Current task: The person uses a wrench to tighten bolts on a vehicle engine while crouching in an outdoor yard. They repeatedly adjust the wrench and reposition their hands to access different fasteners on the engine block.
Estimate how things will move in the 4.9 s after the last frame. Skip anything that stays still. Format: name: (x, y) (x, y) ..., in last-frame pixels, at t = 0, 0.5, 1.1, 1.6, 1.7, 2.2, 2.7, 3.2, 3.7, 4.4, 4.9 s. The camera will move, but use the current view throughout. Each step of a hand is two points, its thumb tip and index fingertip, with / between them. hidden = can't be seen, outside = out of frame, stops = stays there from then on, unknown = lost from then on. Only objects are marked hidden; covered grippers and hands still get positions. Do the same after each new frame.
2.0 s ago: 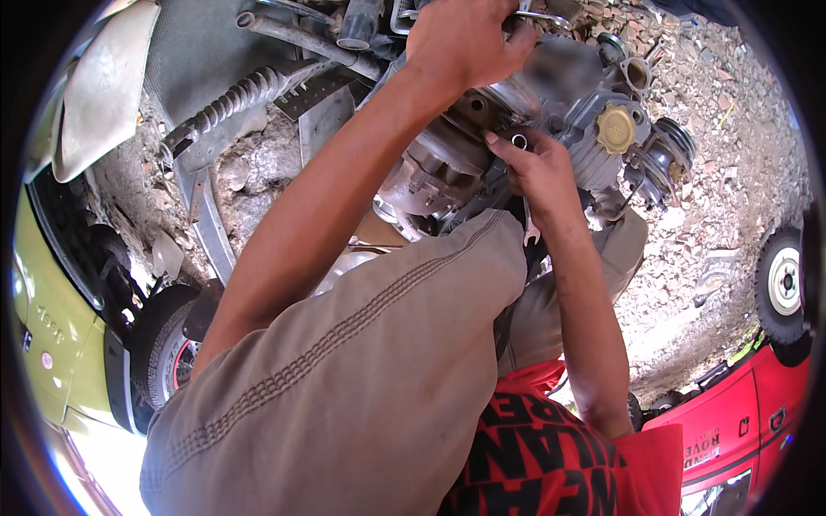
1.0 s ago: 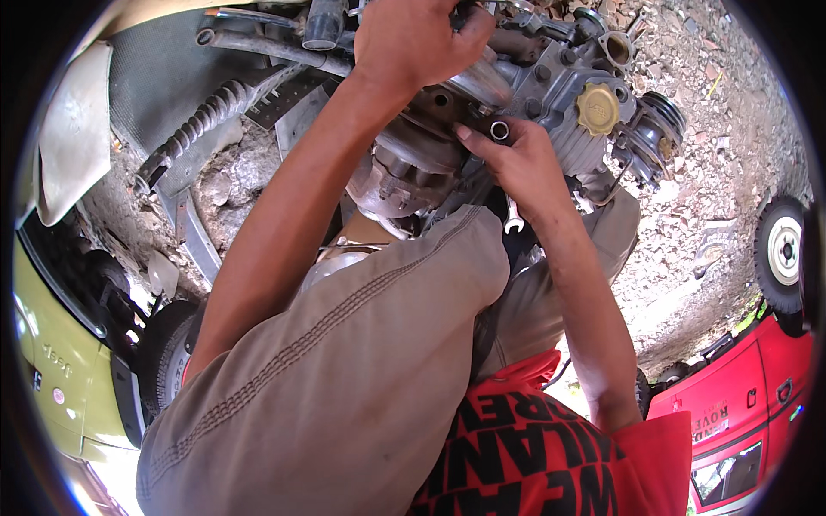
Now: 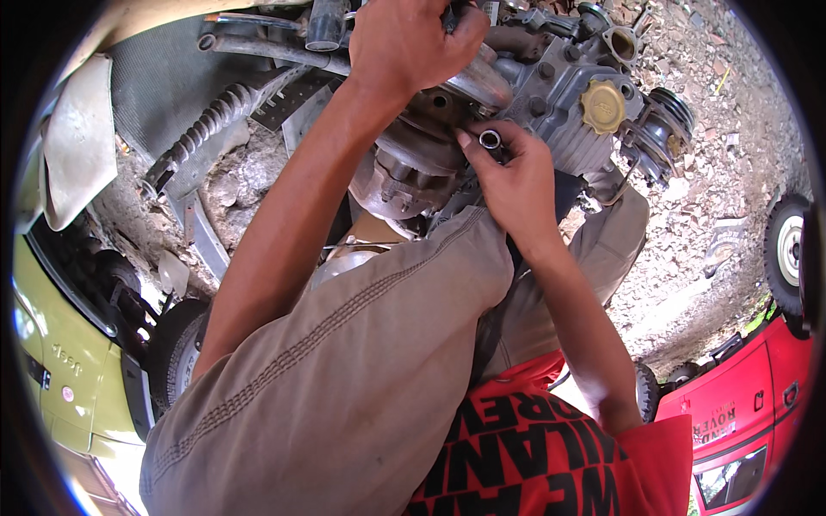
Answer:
small silver combination wrench: (499, 156) (497, 148) (501, 143) (498, 136) (497, 137) (497, 137) (504, 142) (509, 139) (510, 140) (515, 169) (514, 166)
left hand: (470, 9)/(449, 3) (472, 11)/outside outside outside outside outside outside outside stops
right hand: (463, 136)/(473, 130) (459, 134)/(472, 140) stops

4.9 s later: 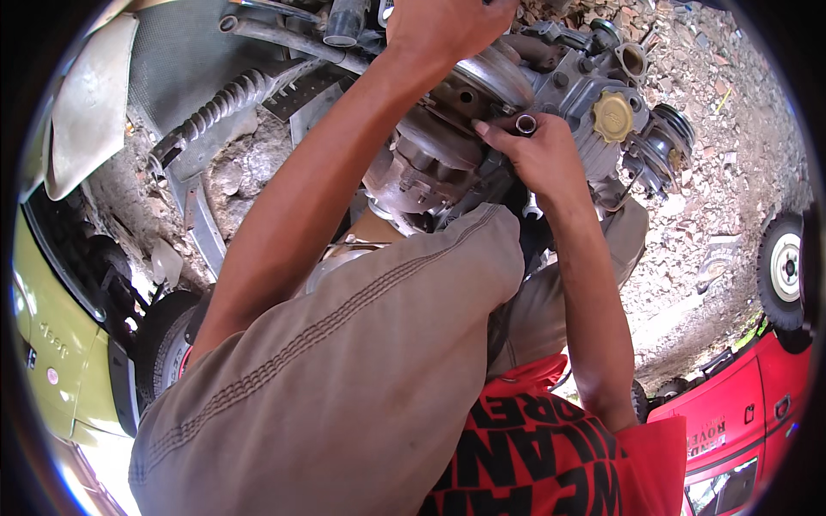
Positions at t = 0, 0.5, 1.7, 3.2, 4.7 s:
large silver ring wrench: hidden hidden hidden outside (440, 118)
small silver combination wrench: (529, 168) (523, 144) (524, 145) (548, 167) (519, 167)
left hand: outside outside outside outside (441, 134)/(447, 107)
right hand: (478, 126)/(486, 130) (479, 130)/(488, 137) (474, 130)/(484, 137) (529, 108)/(525, 142) (527, 171)/(525, 173)

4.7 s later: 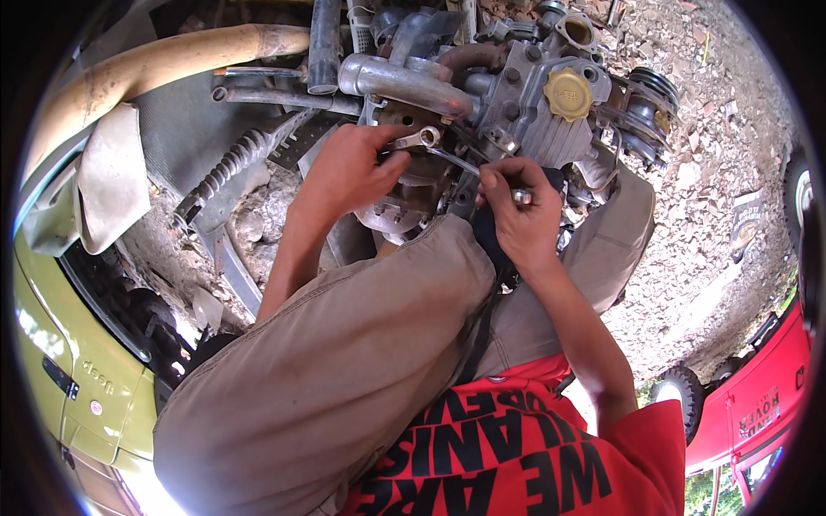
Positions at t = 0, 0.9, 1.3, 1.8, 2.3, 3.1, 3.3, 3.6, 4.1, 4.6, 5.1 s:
large silver ring wrench: (398, 144) (407, 140) (404, 146) (389, 128) (385, 134) (395, 135) (395, 135) (390, 133) (391, 134) (385, 142) (387, 165)
small silver combination wrench: (475, 170) (585, 130) (477, 157) (470, 146) (468, 141) (477, 141) (469, 142) (462, 143) (477, 140) (486, 150) (494, 170)
left hand: (399, 158)/(404, 133) (406, 153)/(413, 129) (396, 155)/(414, 134) (401, 141)/(399, 119) (401, 148)/(396, 127) (403, 149)/(398, 128) (402, 153)/(398, 127) (402, 149)/(394, 123) (402, 147)/(391, 122) (406, 159)/(396, 131) (397, 183)/(412, 151)
right hand: (481, 172)/(484, 174) (553, 119)/(531, 139) (447, 159)/(454, 154) (436, 148)/(444, 151) (428, 142)/(441, 144) (435, 144)/(442, 145) (428, 144)/(436, 141) (426, 144)/(440, 146) (439, 138)/(453, 149) (450, 144)/(457, 150) (457, 169)/(463, 167)

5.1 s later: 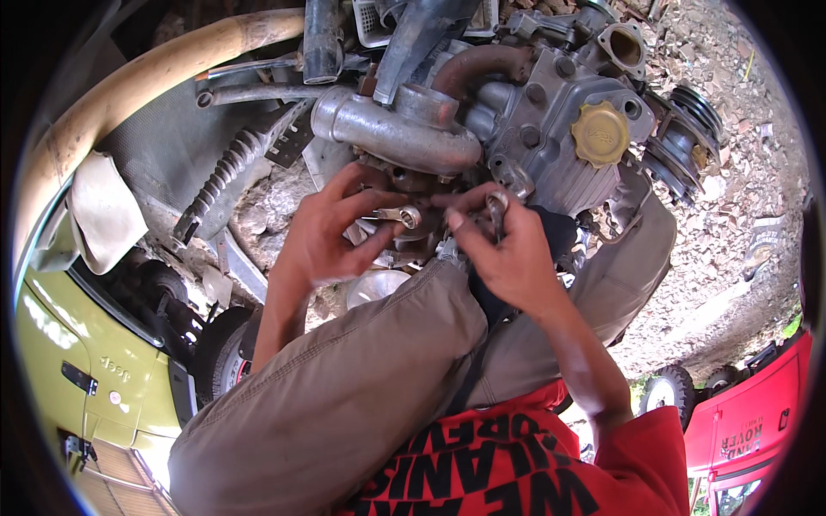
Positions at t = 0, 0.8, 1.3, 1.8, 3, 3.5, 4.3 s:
large silver ring wrench: (378, 214) (367, 232) (363, 218) (370, 198) (316, 160) (379, 178) (381, 168)
small silver combination wrench: (498, 224) (489, 214) (474, 215) (485, 191) (459, 206) (466, 195) (481, 180)
left hand: (390, 231)/(406, 199) (375, 241)/(384, 215) (392, 223)/(385, 208) (398, 210)/(387, 182) (342, 159)/(348, 150) (389, 183)/(383, 163) (382, 176)/(385, 162)
right hand: (456, 223)/(464, 215) (450, 209)/(462, 200) (438, 203)/(447, 202) (448, 188)/(461, 185) (453, 200)/(444, 180) (444, 200)/(445, 176) (433, 185)/(446, 181)

